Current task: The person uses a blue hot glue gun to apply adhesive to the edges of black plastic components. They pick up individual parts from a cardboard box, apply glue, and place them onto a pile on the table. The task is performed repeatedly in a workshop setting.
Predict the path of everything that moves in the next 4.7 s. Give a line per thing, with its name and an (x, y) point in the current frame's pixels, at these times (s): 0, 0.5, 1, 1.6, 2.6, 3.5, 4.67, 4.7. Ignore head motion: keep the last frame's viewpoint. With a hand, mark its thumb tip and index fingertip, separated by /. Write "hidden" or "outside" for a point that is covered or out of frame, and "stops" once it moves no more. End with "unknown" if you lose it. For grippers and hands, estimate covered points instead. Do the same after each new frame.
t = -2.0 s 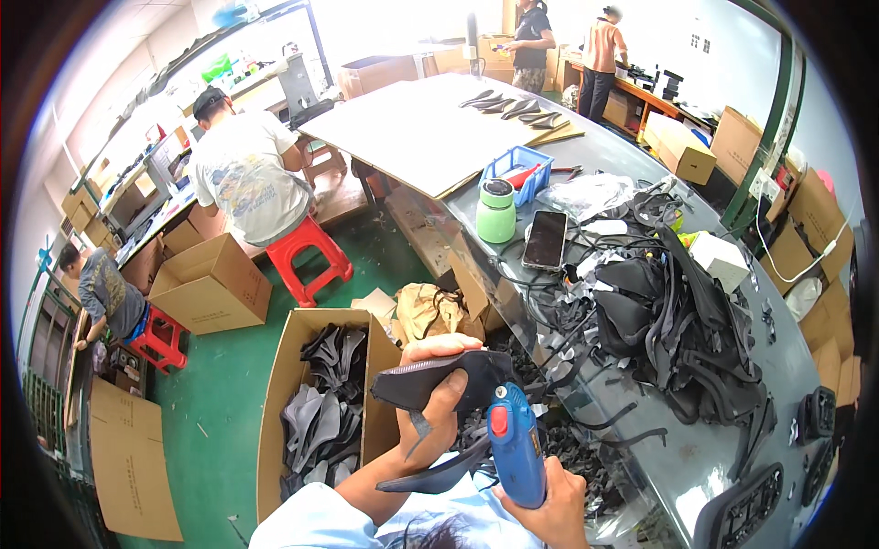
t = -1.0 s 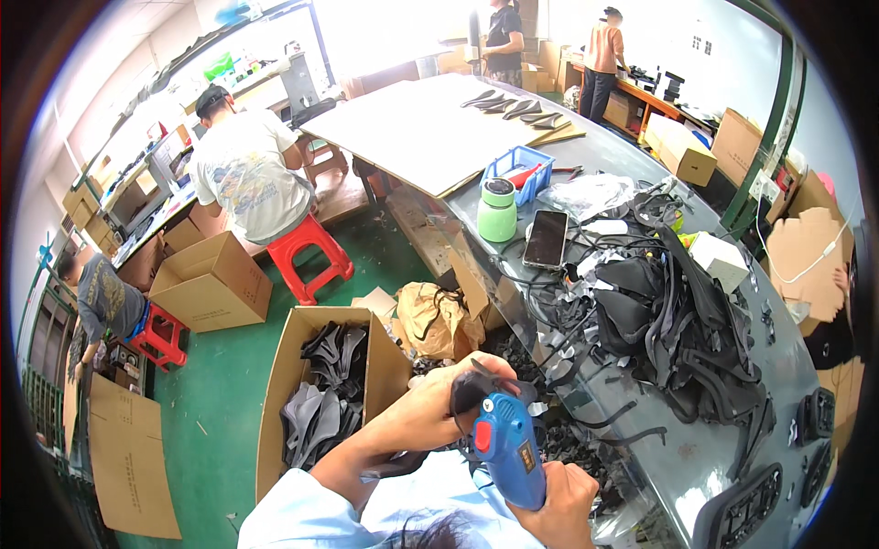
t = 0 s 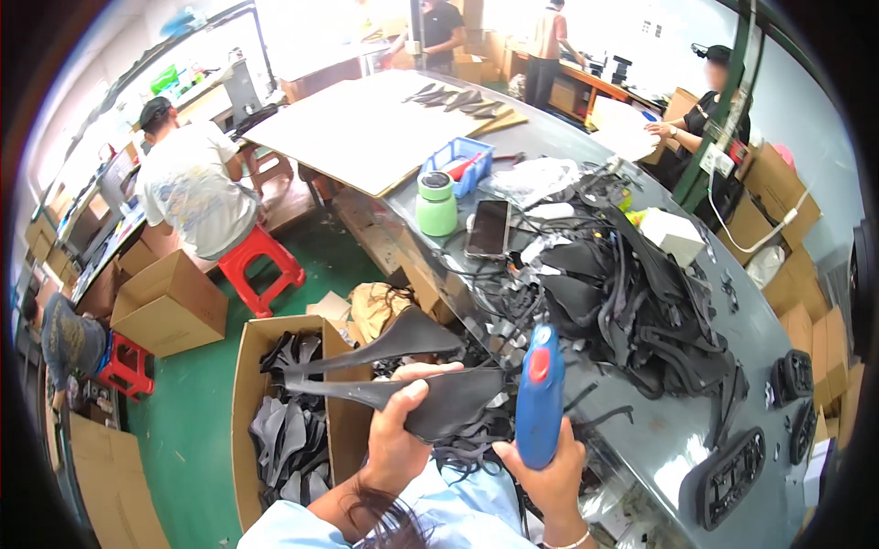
blue handheld power tool with red button: (540, 395) (495, 435) (479, 442) (500, 435) (555, 445) (698, 394) (671, 410) (660, 406)
black forked saddle-shaped piece: (405, 377) (367, 364) (357, 341) (280, 435) stops
black forked saddle-shaped piece: hidden hidden hidden hidden hidden (638, 298) (552, 352) (551, 358)
left hand: (418, 392)/(441, 370) (374, 373)/(396, 354) (406, 386)/(405, 365) (283, 427)/(290, 427) (644, 284)/(658, 275) (600, 325)/(630, 298) (537, 366)/(546, 361) (534, 382)/(543, 375)
right hand: (498, 448)/(535, 438) (497, 476)/(522, 467) (487, 479)/(510, 471) (498, 474)/(519, 459) (527, 475)/(556, 475) (658, 400)/(666, 400) (639, 426)/(649, 424) (624, 425)/(638, 419)

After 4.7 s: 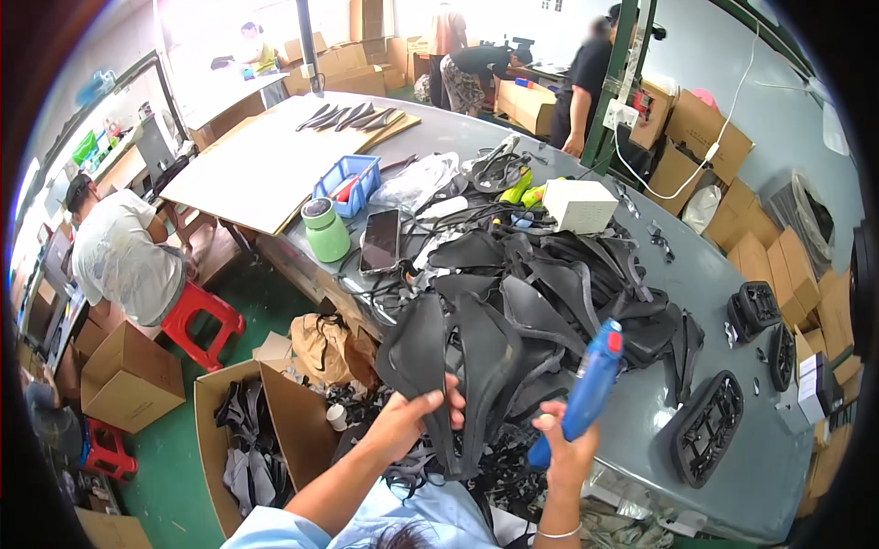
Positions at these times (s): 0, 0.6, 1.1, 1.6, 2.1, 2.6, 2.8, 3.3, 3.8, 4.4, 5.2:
blue handheld power tool with red button: (591, 384) (412, 431) (374, 463) (440, 381) (460, 353) (465, 359) (471, 369) (432, 387) (379, 462) (400, 456) (397, 461)
black forked saddle-shaped piece: (450, 362) (345, 392) (322, 388) (363, 438) (354, 462) (329, 462) (325, 467) (279, 441) (257, 464) (234, 437) (239, 441)
left hand: (436, 391)/(448, 380) (291, 446)/(341, 387) (299, 490)/(331, 406) (311, 460)/(366, 421) (394, 482)/(428, 459) (333, 453)/(374, 421) (342, 456)/(372, 421) (289, 428)/(331, 398) (256, 454)/(277, 405) (258, 420)/(296, 391) (283, 425)/(275, 390)
right hand: (553, 413)/(570, 402) (398, 482)/(433, 457) (369, 516)/(402, 488) (384, 464)/(423, 428) (410, 436)/(434, 413) (412, 420)/(438, 410) (411, 421)/(445, 412) (394, 451)/(437, 438) (384, 506)/(407, 488) (406, 496)/(428, 483) (410, 499)/(431, 486)

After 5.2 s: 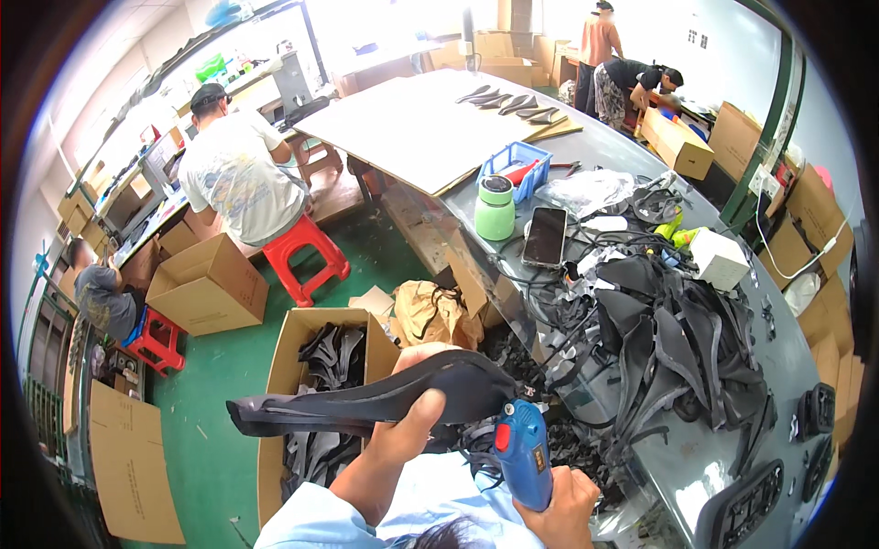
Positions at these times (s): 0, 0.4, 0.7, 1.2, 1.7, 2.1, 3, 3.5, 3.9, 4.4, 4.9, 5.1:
blue handheld power tool with red button: (523, 453) (520, 452) (520, 452) (513, 457) (511, 463) (529, 460) (520, 448) (523, 451) (524, 462) (509, 466) (499, 464) (516, 453)
black forked saddle-shaped piece: (391, 397) (391, 403) (391, 395) (422, 341) (447, 391) (457, 397) (392, 417) (381, 411) (366, 364) (370, 358) (394, 374) (433, 366)
left hand: (456, 392)/(457, 354) (471, 392)/(476, 364) (481, 395)/(487, 369) (478, 405)/(497, 384) (507, 418)/(516, 396) (494, 439)/(504, 420) (456, 384)/(459, 349) (477, 401)/(487, 373) (466, 410)/(476, 392) (467, 426)/(484, 403) (461, 419)/(480, 379) (432, 356)/(435, 315)
right hand: (519, 492)/(548, 484) (513, 495)/(544, 485) (512, 497)/(543, 486) (519, 493)/(543, 487) (499, 513)/(535, 497) (506, 505)/(544, 486) (506, 496)/(548, 481) (508, 501)/(549, 484) (525, 503)/(556, 492) (518, 506)/(549, 500) (503, 508)/(533, 492) (512, 500)/(540, 484)

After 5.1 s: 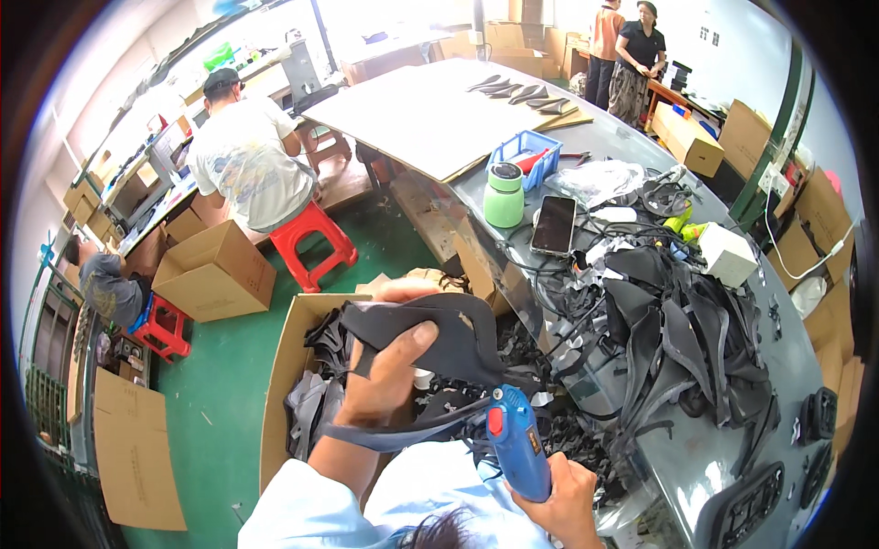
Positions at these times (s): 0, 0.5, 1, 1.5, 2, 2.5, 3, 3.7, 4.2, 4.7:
blue handheld power tool with red button: (518, 442) (516, 444) (517, 440) (506, 448) (560, 400) (594, 385) (528, 431) (518, 441) (530, 434) (516, 445)
black forked saddle-shaped piece: (433, 350) (439, 381) (444, 389) (454, 391) (463, 468) (467, 389) (415, 367) (386, 346) (370, 356) (315, 415)
left hand: (431, 339)/(436, 297) (450, 377)/(437, 345) (462, 384)/(466, 356) (477, 406)/(493, 375) (506, 477)/(540, 430) (476, 398)/(494, 367) (433, 399)/(447, 360) (434, 382)/(442, 354) (359, 364)/(360, 364) (390, 392)/(404, 388)
right hand: (513, 491)/(542, 474) (503, 494)/(539, 480) (514, 483)/(542, 476) (503, 493)/(534, 479) (522, 460)/(554, 436) (536, 439)/(570, 427) (511, 478)/(544, 468) (520, 476)/(545, 471) (522, 477)/(550, 465) (508, 495)/(534, 474)

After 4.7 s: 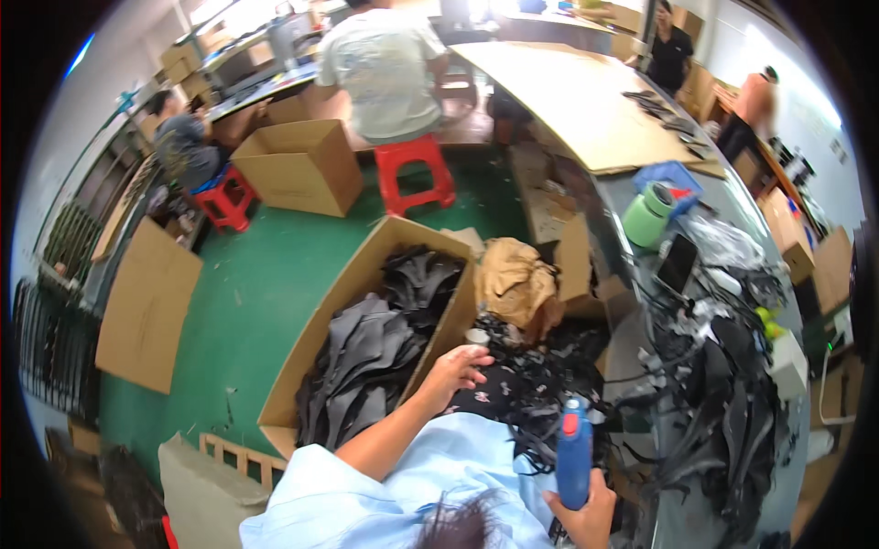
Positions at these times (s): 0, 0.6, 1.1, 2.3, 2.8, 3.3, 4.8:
blue handheld power tool with red button: (574, 453) (654, 495) (631, 493) (687, 444) (591, 447) (585, 449) (718, 443)
black forked saddle-shaped piece: (725, 391) (725, 391) (757, 388) (601, 387) (595, 352) (592, 358) (562, 420)
left hand: (471, 353)/(482, 354) (705, 426)/(694, 430) (768, 375)/(762, 375) (610, 363)/(620, 359) (545, 379)/(607, 356) (533, 424)/(593, 374) (624, 442)/(647, 432)
right hand: (546, 497)/(576, 486) (607, 520)/(623, 509) (596, 509)/(610, 506) (641, 464)/(653, 464) (553, 485)/(594, 483) (548, 487)/(588, 486) (657, 464)/(677, 457)

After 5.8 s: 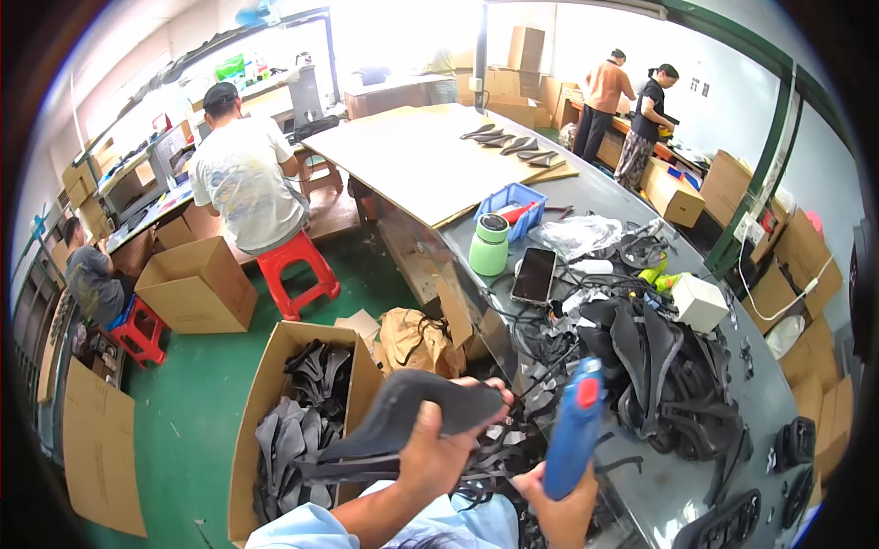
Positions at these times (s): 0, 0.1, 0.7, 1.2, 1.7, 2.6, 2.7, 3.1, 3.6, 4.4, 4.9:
blue handheld power tool with red button: (574, 430) (524, 457) (489, 471) (500, 468) (501, 469) (501, 469) (497, 471) (489, 476) (496, 481) (495, 472) (496, 471)
black forked saddle-shaped piece: (408, 419) (392, 413) (384, 442) (375, 410) (372, 386) (368, 360) (375, 348) (419, 374) (432, 427) (385, 432) (379, 446)
left hand: (437, 410)/(485, 393) (392, 399)/(447, 370) (400, 445)/(448, 381) (425, 405)/(450, 377) (436, 390)/(442, 362) (461, 415)/(470, 389) (455, 419)/(467, 392) (460, 429)/(479, 408) (480, 444)/(489, 422) (432, 388)/(435, 363) (448, 408)/(452, 385)
right hand: (522, 477)/(552, 461) (488, 503)/(531, 492) (473, 514)/(512, 508) (493, 508)/(526, 501) (493, 508)/(525, 500) (495, 512)/(526, 501) (496, 511)/(526, 501) (485, 519)/(518, 507) (473, 535)/(512, 511) (480, 519)/(516, 506) (492, 513)/(524, 504)

